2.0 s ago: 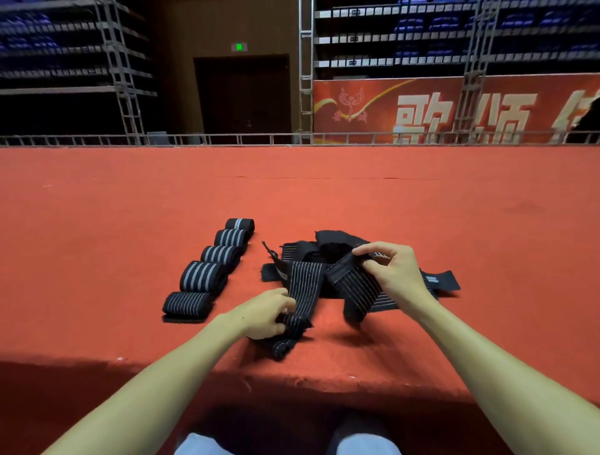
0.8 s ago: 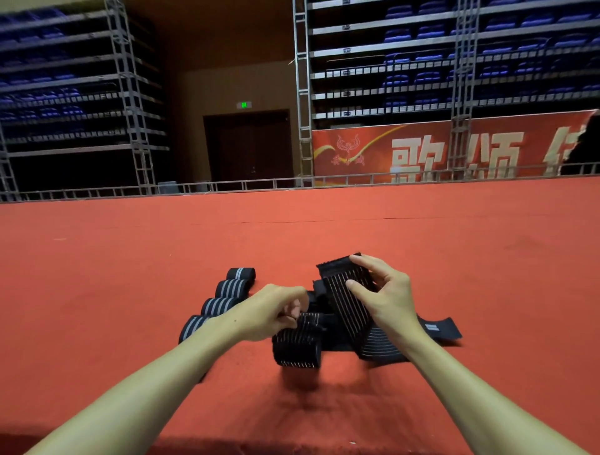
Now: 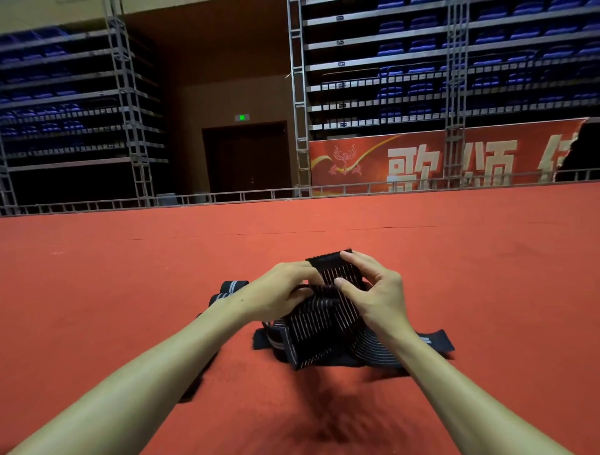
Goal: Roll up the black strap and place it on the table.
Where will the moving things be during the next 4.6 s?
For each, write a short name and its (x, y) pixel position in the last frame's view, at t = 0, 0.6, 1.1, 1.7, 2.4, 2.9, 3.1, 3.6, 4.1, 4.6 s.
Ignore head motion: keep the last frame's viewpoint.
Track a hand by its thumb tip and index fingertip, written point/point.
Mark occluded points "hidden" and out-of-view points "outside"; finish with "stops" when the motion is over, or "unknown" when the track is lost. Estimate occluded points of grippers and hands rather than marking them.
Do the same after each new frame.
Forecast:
black pinstriped strap: (328, 314) (329, 305) (330, 310) (333, 317) (333, 304) (336, 305) (341, 305) stops
left hand: (309, 286)/(321, 284) (312, 266)/(322, 263) (312, 275)/(320, 273) (309, 282)/(318, 281) (321, 255)/(325, 249) (328, 259)/(327, 250) (324, 260)/(320, 255) (323, 259)/(321, 254) (323, 258)/(322, 252) (323, 256)/(309, 251)
right hand: (335, 279)/(339, 250) (333, 279)/(345, 245) (335, 290)/(343, 248) (346, 297)/(347, 255) (332, 265)/(337, 236) (343, 253)/(339, 245) (348, 253)/(344, 246) (355, 249)/(351, 248) (353, 250)/(352, 243) (355, 247)/(375, 244)

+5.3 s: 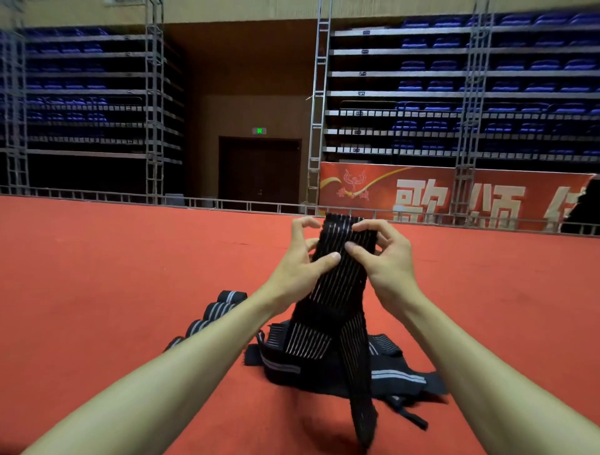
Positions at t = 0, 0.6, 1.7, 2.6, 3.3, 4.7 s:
black pinstriped strap: (333, 305) (336, 283) (345, 298) (354, 286) (342, 374) (343, 333)
left hand: (333, 252)/(323, 228) (320, 252)/(314, 214) (327, 277)/(325, 245) (334, 359)/(348, 305) (334, 442)/(342, 415) (338, 286)/(340, 284)
right hand: (346, 247)/(351, 233) (350, 207)/(347, 180) (350, 215)/(351, 187) (369, 207)/(375, 180) (340, 305)/(340, 284) (349, 288)/(349, 285)

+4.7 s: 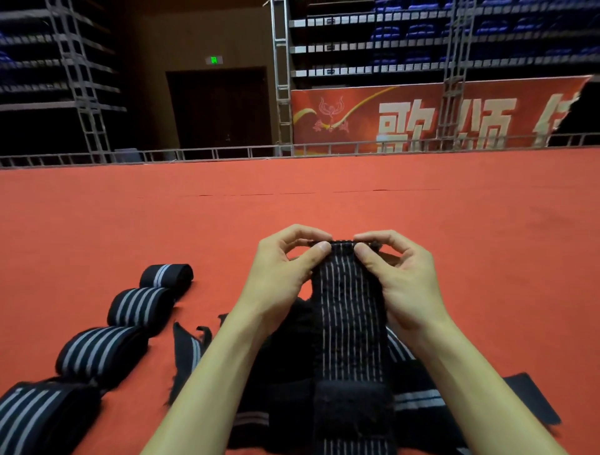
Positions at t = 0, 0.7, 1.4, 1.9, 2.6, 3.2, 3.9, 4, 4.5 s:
black pinstriped strap: (350, 342) (348, 327) (353, 312) (350, 304) (350, 299) (353, 295) (348, 290) (348, 286) (346, 281)
left hand: (329, 246)/(334, 242) (335, 238)/(333, 220) (341, 239)/(342, 226) (347, 242)/(346, 226) (334, 236)/(333, 218) (346, 240)/(349, 230) (339, 252)/(338, 232) (344, 231)/(338, 227) (334, 234)/(336, 239)
right hand: (352, 248)/(352, 243) (355, 247)/(355, 236) (360, 237)/(359, 226) (355, 245)/(359, 229) (353, 242)/(349, 218) (358, 238)/(351, 217) (348, 237)/(344, 228) (348, 242)/(347, 216) (337, 241)/(345, 210)

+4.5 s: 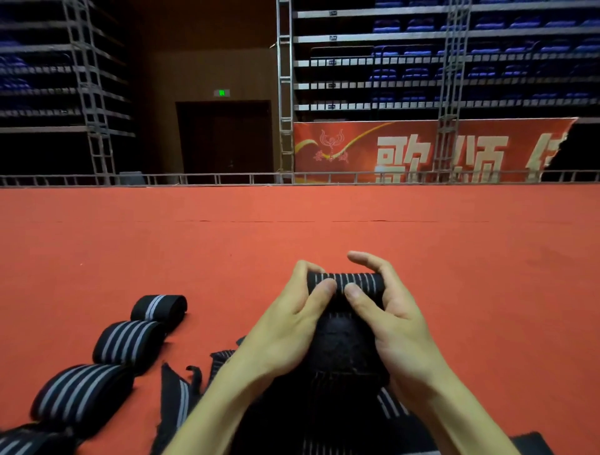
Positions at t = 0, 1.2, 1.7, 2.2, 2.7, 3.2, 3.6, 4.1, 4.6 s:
black pinstriped strap: (344, 326) (340, 330) (337, 326) (339, 326) (340, 324) (338, 323) (340, 315) (340, 305) (340, 300)
left hand: (333, 276)/(334, 280) (333, 288)/(333, 260) (329, 298)/(330, 267) (336, 274)/(332, 277) (343, 295)/(335, 257) (340, 285)/(332, 261) (332, 285)/(331, 260) (329, 274)/(325, 265) (328, 276)/(324, 263)
right hand: (335, 284)/(344, 253) (348, 274)/(354, 264) (341, 273)/(342, 267) (340, 303)/(346, 269) (345, 270)/(363, 270) (352, 266)/(358, 266) (343, 279)/(353, 256) (338, 291)/(359, 276) (338, 291)/(350, 267)

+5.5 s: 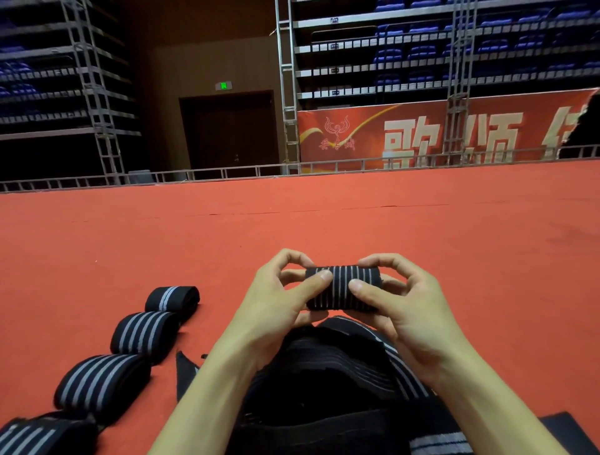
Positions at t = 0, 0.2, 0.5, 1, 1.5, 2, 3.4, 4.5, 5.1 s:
black pinstriped strap: (342, 287) (340, 296) (337, 305) (334, 311) (220, 268) (221, 303) (215, 310) stops
black pinstriped strap: (333, 361) (333, 361) (333, 361) (333, 361) (333, 361) (333, 361) (320, 352) (397, 309) (362, 354)
left hand: (330, 271)/(318, 270) (331, 287)/(318, 276) (327, 302)/(326, 284) (325, 310)/(328, 293) (216, 274)/(220, 260) (214, 300)/(221, 292) (284, 346)/(287, 341) (360, 285)/(349, 281) (313, 376)/(288, 327)
right hand: (348, 284)/(354, 270) (346, 284)/(352, 277) (343, 298)/(350, 285) (339, 308)/(345, 290) (228, 273)/(231, 257) (222, 307)/(227, 295) (302, 350)/(305, 335) (393, 266)/(367, 260) (392, 334)/(368, 329)

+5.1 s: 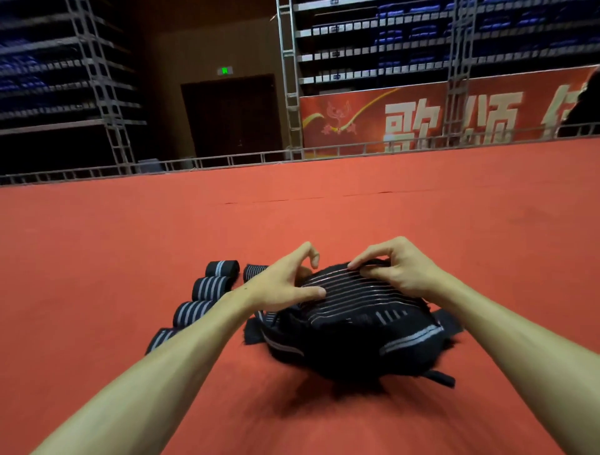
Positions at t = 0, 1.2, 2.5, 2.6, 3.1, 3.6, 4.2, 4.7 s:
black pinstriped strap: (352, 293) (356, 292) (332, 333) (331, 337) (310, 297) (314, 279) (316, 291) (331, 296)
left hand: (325, 288)/(314, 268) (323, 286)/(328, 270) (276, 329)/(282, 311) (277, 347)/(287, 326) (252, 291)/(265, 277) (281, 252)/(291, 252) (308, 263)/(313, 261) (308, 277)/(314, 268)
right hand: (361, 272)/(349, 268) (378, 270)/(370, 266) (381, 316)/(371, 314) (384, 314)/(374, 312) (375, 280)/(365, 276) (361, 272)/(350, 275) (312, 279)/(317, 275) (340, 279)/(336, 271)

